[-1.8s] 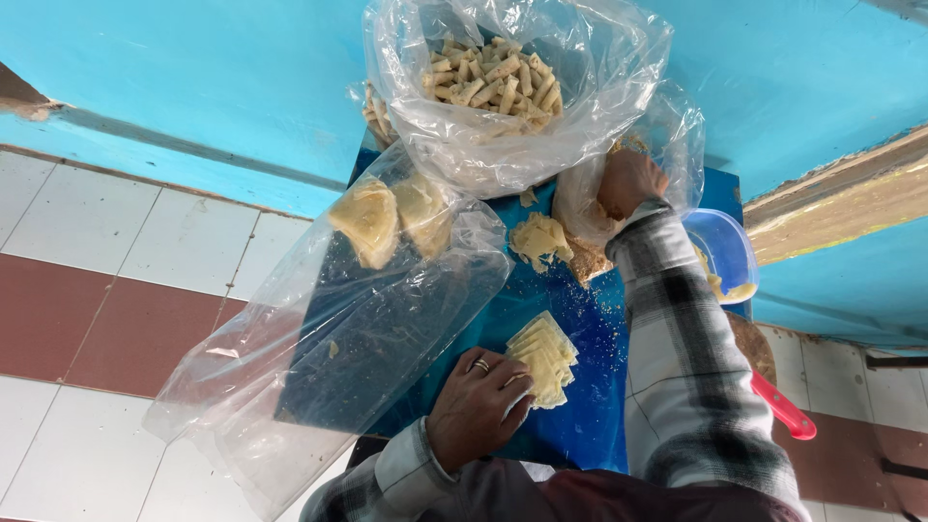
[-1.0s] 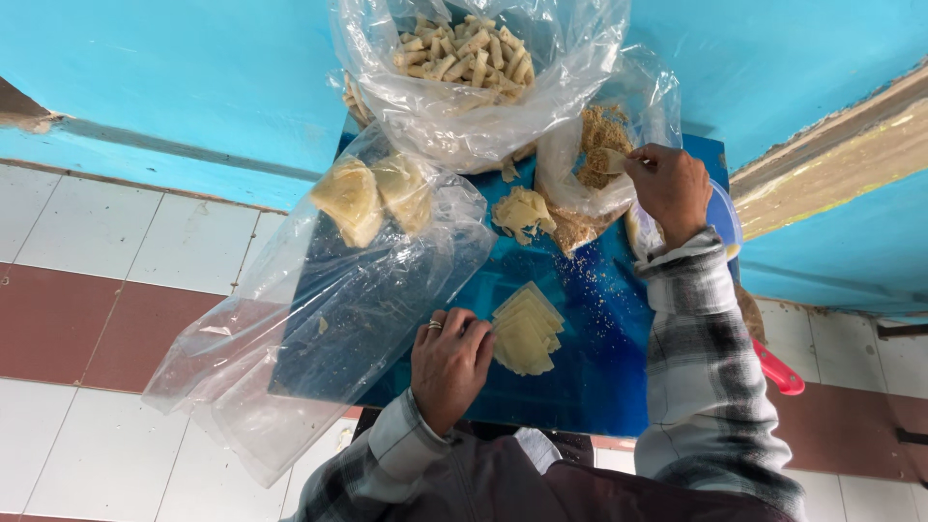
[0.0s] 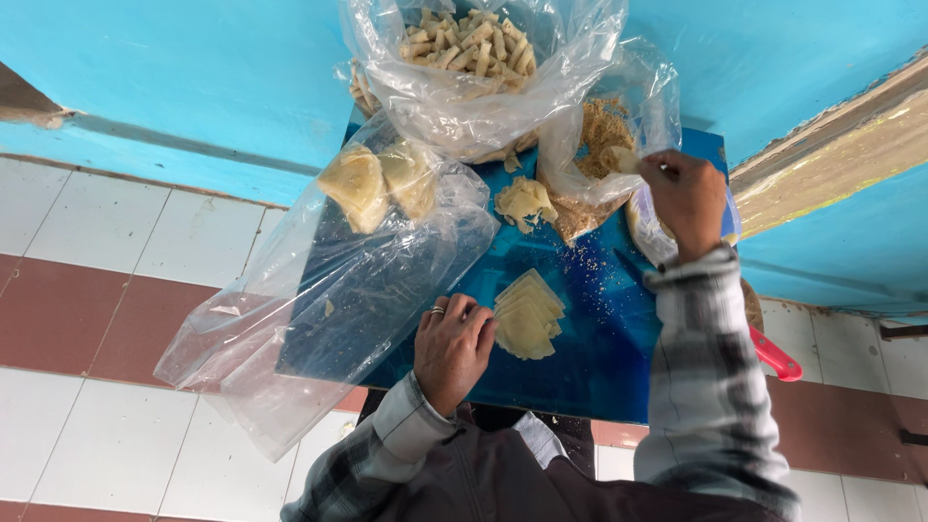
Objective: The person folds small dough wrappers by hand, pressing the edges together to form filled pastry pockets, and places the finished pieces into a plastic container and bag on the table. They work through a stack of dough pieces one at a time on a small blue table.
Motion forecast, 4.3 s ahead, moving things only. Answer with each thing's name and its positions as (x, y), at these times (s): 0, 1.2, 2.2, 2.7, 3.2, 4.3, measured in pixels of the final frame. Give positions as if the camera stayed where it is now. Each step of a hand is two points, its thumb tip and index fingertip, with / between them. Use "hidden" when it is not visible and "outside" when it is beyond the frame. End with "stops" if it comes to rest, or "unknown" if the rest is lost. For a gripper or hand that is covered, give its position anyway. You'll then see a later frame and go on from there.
small white plastic spoon: (626, 161) (530, 335) (596, 145) stops
left hand: (495, 324)/(487, 321) (500, 340)/(498, 310) (502, 333)/(507, 316) (507, 348)/(515, 325) (493, 340)/(510, 332) (516, 322)/(514, 316)
right hand: (640, 165)/(644, 160) (566, 351)/(558, 328) (560, 293)/(565, 285) (541, 349)/(552, 339) (519, 359)/(526, 332) (527, 329)/(532, 319)

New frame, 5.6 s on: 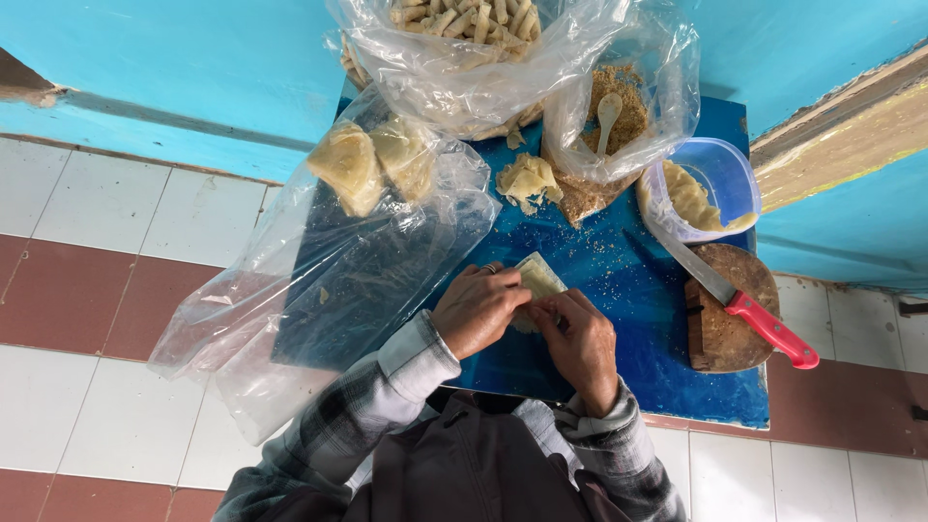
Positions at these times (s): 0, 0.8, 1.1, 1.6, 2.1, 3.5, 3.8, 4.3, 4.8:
small white plastic spoon: (606, 119) (606, 119) (606, 119) (606, 119) (606, 119) (594, 131) (624, 119) (555, 296) (546, 311)
thin pale yellow dough wrapper: (534, 291) (530, 287) (538, 290) (528, 291) (471, 64) stops
left hand: (515, 308)/(521, 306) (524, 298)/(521, 291) (530, 284)/(522, 278) (533, 307)/(519, 301) (499, 315)/(489, 306) (510, 309)/(501, 298) (505, 306)/(501, 295) (513, 303)/(504, 285) (531, 310)/(522, 278)
right hand: (535, 308)/(542, 299) (536, 303)/(540, 296) (531, 305)/(544, 283) (540, 300)/(538, 286) (608, 142)/(603, 114) (606, 113)/(606, 114) (649, 108)/(651, 106) (585, 285)/(581, 281) (576, 314)/(572, 302)

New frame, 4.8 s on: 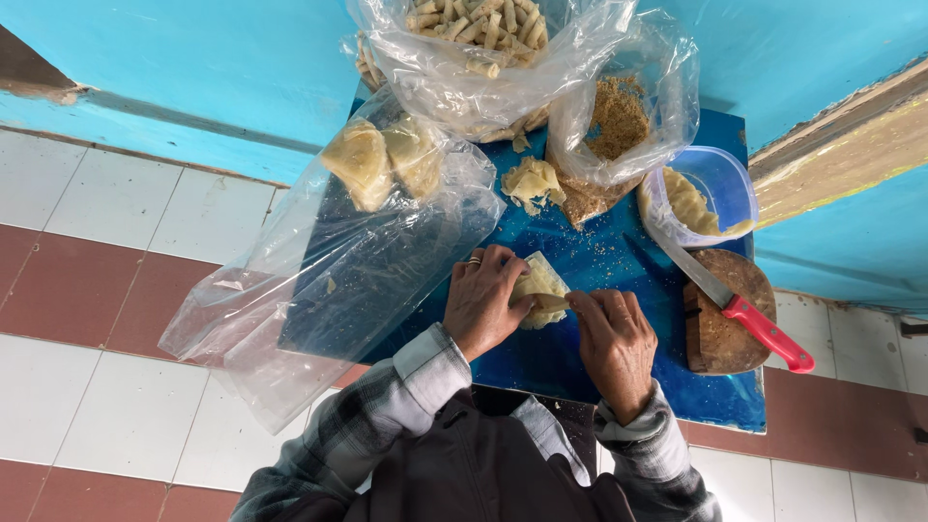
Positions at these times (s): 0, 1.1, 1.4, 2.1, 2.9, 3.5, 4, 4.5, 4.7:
small white plastic spoon: (545, 303) (553, 294) (562, 282) (596, 133) stops
left hand: (531, 304)/(523, 272) (496, 298)/(490, 294) (498, 297)/(495, 289) (501, 298)/(493, 293) (506, 299)/(502, 292) (504, 294)/(500, 287) (496, 292)/(488, 285) (489, 287)/(483, 284) (490, 287)/(484, 285)
right hand: (575, 307)/(571, 295) (579, 293)/(571, 283) (591, 275)/(587, 270) (568, 263)/(573, 260) (553, 304)/(560, 302) (543, 309)/(553, 297) (512, 300)/(510, 286) (504, 305)/(502, 295) (511, 311)/(509, 301)

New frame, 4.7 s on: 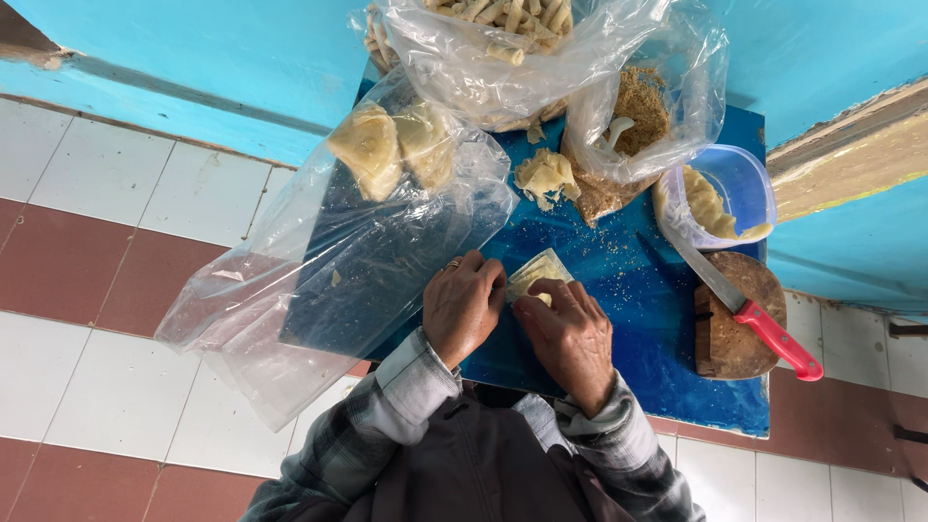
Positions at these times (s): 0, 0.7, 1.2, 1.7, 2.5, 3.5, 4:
left hand: (500, 287)/(495, 285) (491, 299)/(497, 288) (519, 317)/(514, 302) (525, 320)/(526, 310) (522, 318)/(523, 308) (526, 302)/(521, 300) (526, 313)/(527, 304)
right hand: (522, 314)/(522, 304) (514, 307)/(511, 293) (531, 314)/(532, 298) (562, 318)/(576, 314) (554, 312)/(568, 306) (546, 323)/(542, 305) (547, 304)/(543, 297)

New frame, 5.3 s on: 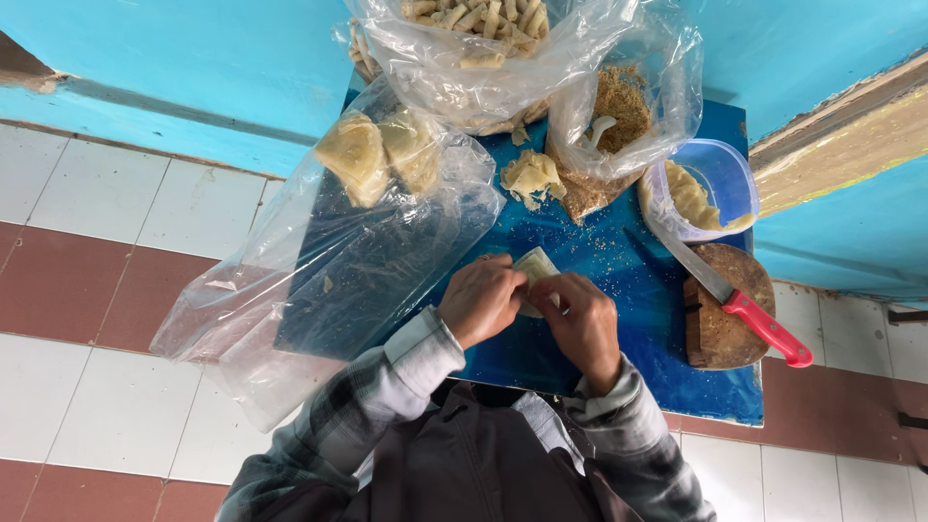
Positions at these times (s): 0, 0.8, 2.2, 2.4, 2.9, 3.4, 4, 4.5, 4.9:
thin pale yellow dough wrapper: (531, 283) (531, 281) (531, 273) (629, 205) hidden hidden hidden hidden hidden
left hand: (514, 297)/(517, 292) (515, 283)/(514, 280) (535, 271)/(523, 271) (522, 264)/(514, 263) (500, 293)/(490, 286) (503, 290)/(492, 287) (501, 287)/(488, 283) (510, 297)/(513, 285) (512, 300)/(509, 289)
right hand: (532, 296)/(538, 285) (531, 295)/(538, 287) (535, 289)/(540, 268) (619, 236)/(628, 216) (712, 107)/(702, 89) (671, 157)/(678, 155) (654, 189)/(667, 192) (569, 271)/(545, 257) (575, 281)/(541, 262)

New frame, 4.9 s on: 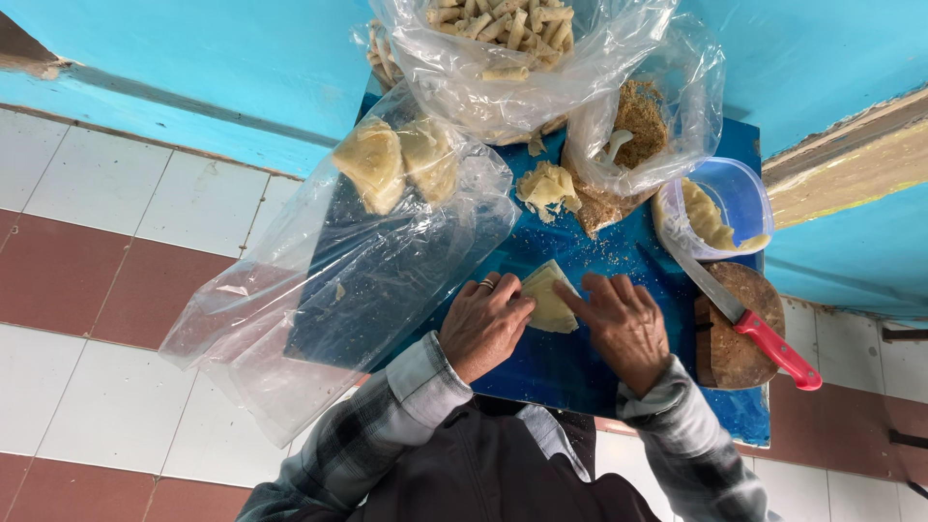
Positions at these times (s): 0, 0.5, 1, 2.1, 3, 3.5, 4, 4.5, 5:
small white plastic spoon: (616, 144) (616, 144) hidden (653, 147) (557, 306) (558, 306) (656, 209) (642, 110) (642, 110)
left hand: (528, 319)/(525, 308) (527, 316)/(526, 307) (522, 303)/(523, 292) (524, 301)/(521, 299) (538, 316)/(542, 282) (541, 315)/(546, 286) (518, 309)/(510, 299) (526, 304)/(522, 302) (536, 321)/(533, 309)
right hand: (592, 303)/(559, 282) (602, 250)/(579, 240) (608, 148)/(630, 144) (681, 159)/(680, 149) (606, 337)/(591, 316) (602, 340)/(593, 320) (697, 232)/(695, 221) (578, 322)/(594, 316) (574, 319)/(585, 309)

